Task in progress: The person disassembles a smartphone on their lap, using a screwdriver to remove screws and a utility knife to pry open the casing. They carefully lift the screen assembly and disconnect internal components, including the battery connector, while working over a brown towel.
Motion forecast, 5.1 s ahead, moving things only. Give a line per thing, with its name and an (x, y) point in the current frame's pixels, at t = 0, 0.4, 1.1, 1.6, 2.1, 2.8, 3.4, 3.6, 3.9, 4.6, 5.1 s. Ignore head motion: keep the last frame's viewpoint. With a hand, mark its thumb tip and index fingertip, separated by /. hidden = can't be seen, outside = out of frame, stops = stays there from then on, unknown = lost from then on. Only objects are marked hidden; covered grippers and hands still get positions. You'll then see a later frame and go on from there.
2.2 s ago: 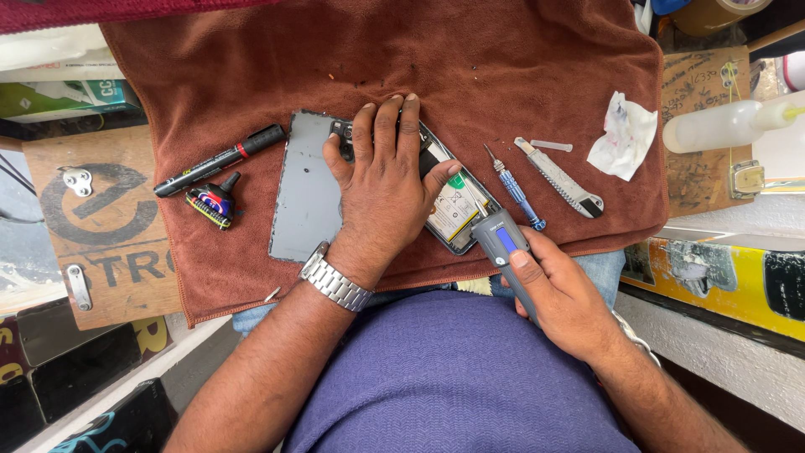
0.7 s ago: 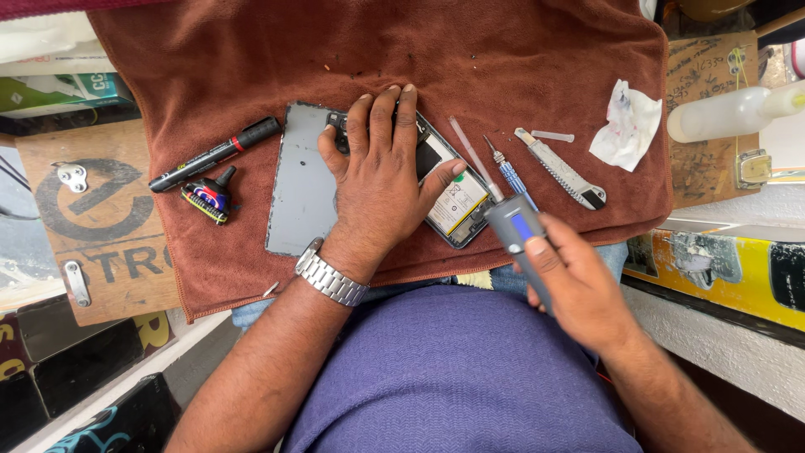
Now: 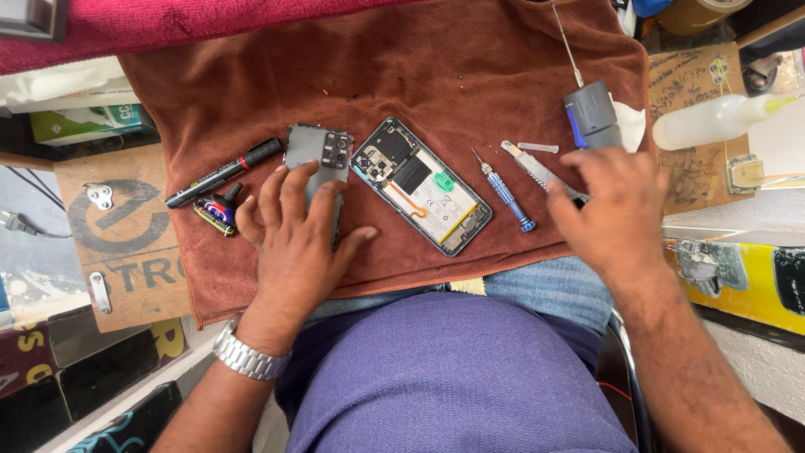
opened smartphone body: (420, 186) (420, 186) (418, 186) (418, 186) (421, 189) (432, 194) (428, 216) stops
silver utility knife: (543, 174) (545, 180) (518, 205) (525, 201) (562, 223) (524, 203) (518, 206) (516, 199) (512, 197) (546, 181) (545, 180)
left hand: (372, 229)/(343, 182) (351, 208)/(339, 172) (477, 260)/(472, 181) (469, 259)/(470, 181) (409, 230)/(444, 152) (441, 238)/(411, 166) (422, 259)/(424, 185) (417, 252)/(421, 193) (411, 190)/(410, 192) (417, 184)/(408, 176) (423, 184)/(420, 168)
right hand: (557, 184)/(573, 154) (557, 195)/(548, 178) (529, 214)/(512, 209) (539, 240)/(515, 174) (535, 220)/(534, 180) (517, 214)/(529, 177) (514, 215)/(514, 189) (509, 211)/(517, 180) (502, 205)/(518, 176) (526, 188)/(555, 160) (525, 187)/(553, 161)

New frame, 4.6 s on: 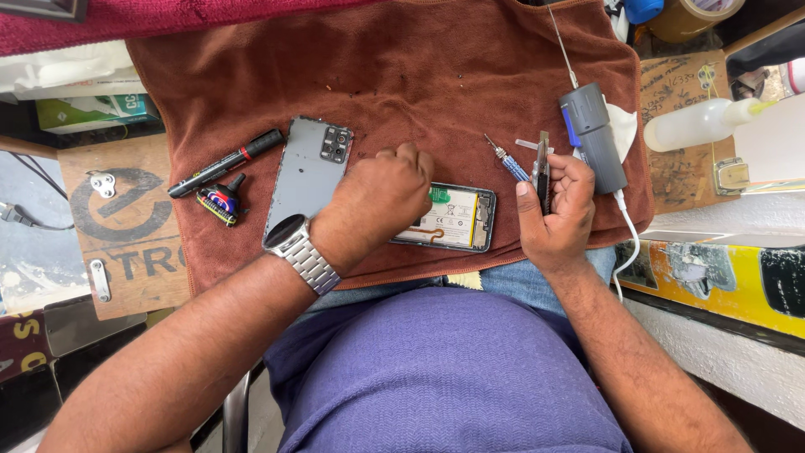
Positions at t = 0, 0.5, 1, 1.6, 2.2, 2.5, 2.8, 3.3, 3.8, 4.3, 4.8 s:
opened smartphone body: (429, 214) (427, 215) (427, 214) (425, 215) (426, 217) (427, 216) (427, 213) (422, 219) (405, 197) (415, 195) (418, 195)
silver utility knife: (542, 176) (541, 176) (539, 175) (567, 172) (556, 168) (552, 167) (562, 161) (551, 169) stops
blue precision screwdriver: (513, 167) (513, 167) (513, 167) (513, 167) (513, 167) (513, 167) (513, 167) (486, 186) (488, 211) (530, 226) (512, 240)
left hand: (417, 181)/(408, 173) (422, 180)/(420, 165) (419, 201)/(428, 184) (422, 208)/(425, 185) (415, 189)/(422, 184) (427, 178)/(426, 181) (433, 175)/(418, 163) (437, 267)/(451, 186) (455, 232)/(449, 222) (435, 206)/(415, 196) (443, 195)/(419, 152)
right hand: (523, 185)/(551, 158) (523, 185)/(549, 158) (521, 185)/(547, 158) (542, 177)/(576, 154) (543, 176)/(555, 148) (548, 177)/(549, 159) (542, 180)/(547, 165) (511, 201)/(516, 181) (519, 216)/(526, 211) (515, 223)/(523, 208) (500, 238)/(513, 229)

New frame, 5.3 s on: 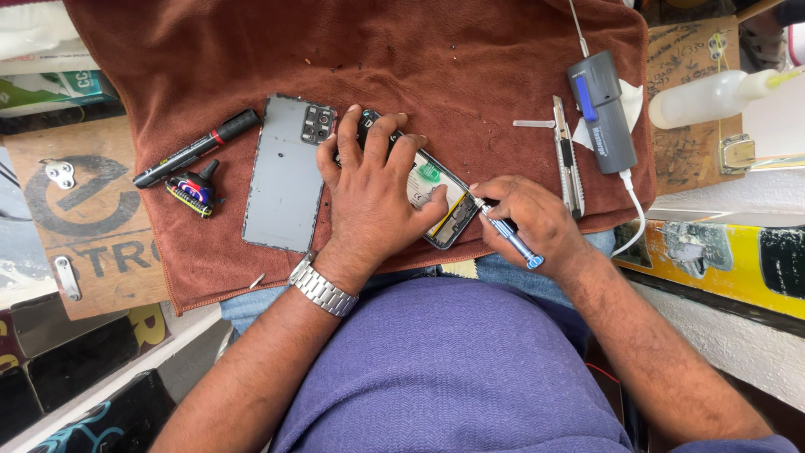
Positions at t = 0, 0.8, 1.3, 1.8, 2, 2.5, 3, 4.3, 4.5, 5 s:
blue precision screwdriver: (507, 233) (485, 212) (497, 197) (450, 174) (446, 172) (483, 183) (478, 191) (467, 190) (453, 178) (473, 178)
left hand: (438, 189)/(417, 142) (439, 190)/(406, 130) (442, 194)/(397, 122) (440, 201)/(391, 123) (444, 196)/(398, 133) (442, 194)/(409, 152) (444, 195)/(385, 126) (450, 205)/(388, 131) stops
right hand: (483, 217)/(496, 213) (457, 202)/(467, 191) (453, 178)/(455, 163) (424, 151)/(429, 156) (416, 140)/(420, 141) (446, 173)/(447, 158) (444, 183)/(454, 171) (431, 178)/(450, 171) (424, 170)/(442, 159) (437, 174)/(456, 163)

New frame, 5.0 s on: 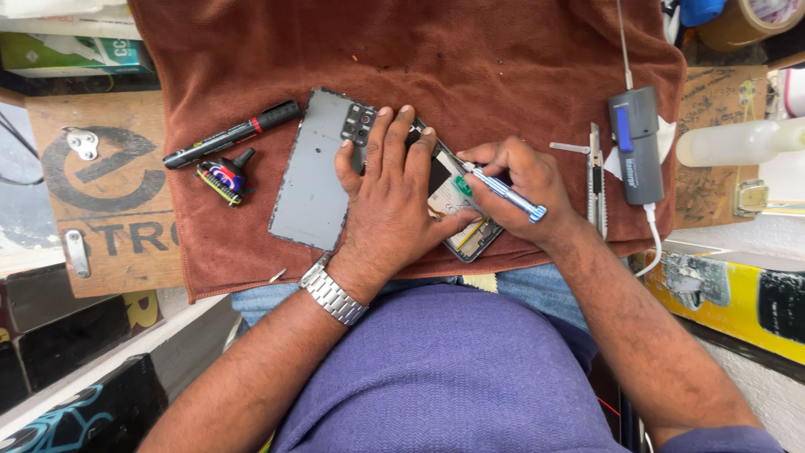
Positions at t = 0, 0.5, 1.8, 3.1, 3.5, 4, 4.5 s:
blue precision screwdriver: (506, 191) (510, 196) (490, 203) (494, 204) (537, 246) (518, 229) (477, 198)
left hand: (479, 215)/(428, 136) (478, 215)/(427, 135) (441, 134)/(435, 127) (423, 180)/(387, 117) stops
right hand: (470, 183)/(491, 175) (470, 184)/(491, 176) (474, 175)/(465, 161) (469, 169)/(452, 162) (507, 217)/(493, 201) (488, 196)/(490, 193) (458, 162)/(462, 166)

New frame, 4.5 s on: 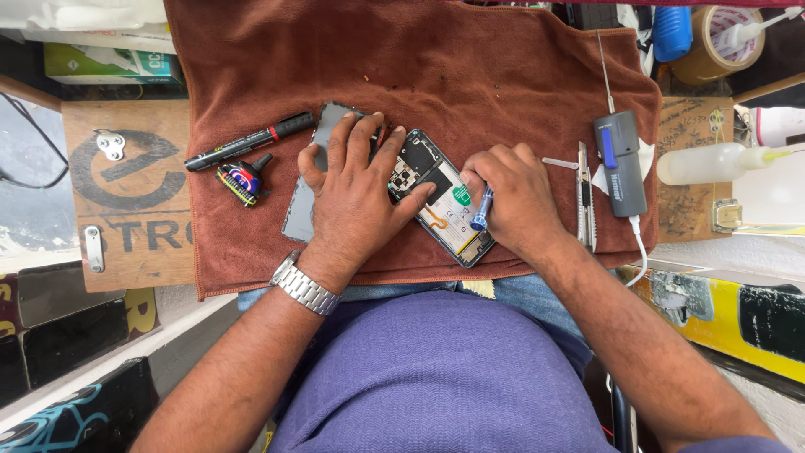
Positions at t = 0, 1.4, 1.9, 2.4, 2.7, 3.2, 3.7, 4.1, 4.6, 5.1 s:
blue precision screwdriver: (483, 208) (493, 221) (485, 205) (481, 210) (444, 206) (515, 227) stops
left hand: (431, 191)/(400, 132) (432, 191)/(402, 133) (431, 193)/(401, 133) (432, 192)/(400, 134) (432, 191)/(400, 133) (434, 188)/(411, 138) (467, 216)/(459, 174) (471, 208)/(468, 192) (467, 191)/(471, 187) (467, 197)/(475, 189)
right hand: (466, 174)/(469, 179) (481, 189)/(484, 192) (466, 184)/(477, 188) (474, 194)/(481, 193) (472, 191)/(478, 182) (487, 192)/(501, 202) (503, 189)/(513, 189) (498, 190)/(511, 187) stops

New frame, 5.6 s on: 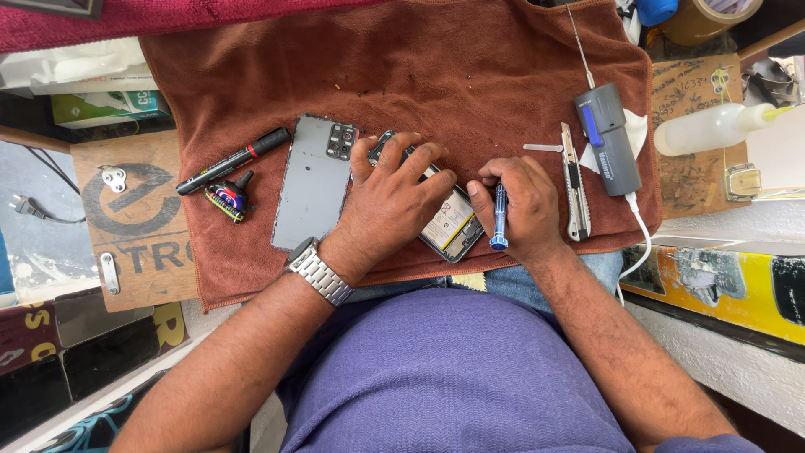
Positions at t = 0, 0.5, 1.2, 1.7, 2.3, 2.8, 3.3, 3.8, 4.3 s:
blue precision screwdriver: (499, 214) (498, 213) (496, 214) (496, 214) (495, 215) (496, 218) (494, 218) (479, 210) (446, 183)
left hand: (439, 195)/(446, 184) (439, 195)/(443, 186) (437, 198)/(443, 189) (442, 191)/(448, 178) (442, 191)/(450, 177) (441, 182)/(436, 171) (462, 152)/(442, 146) (433, 169)/(423, 160) (432, 171)/(423, 160)

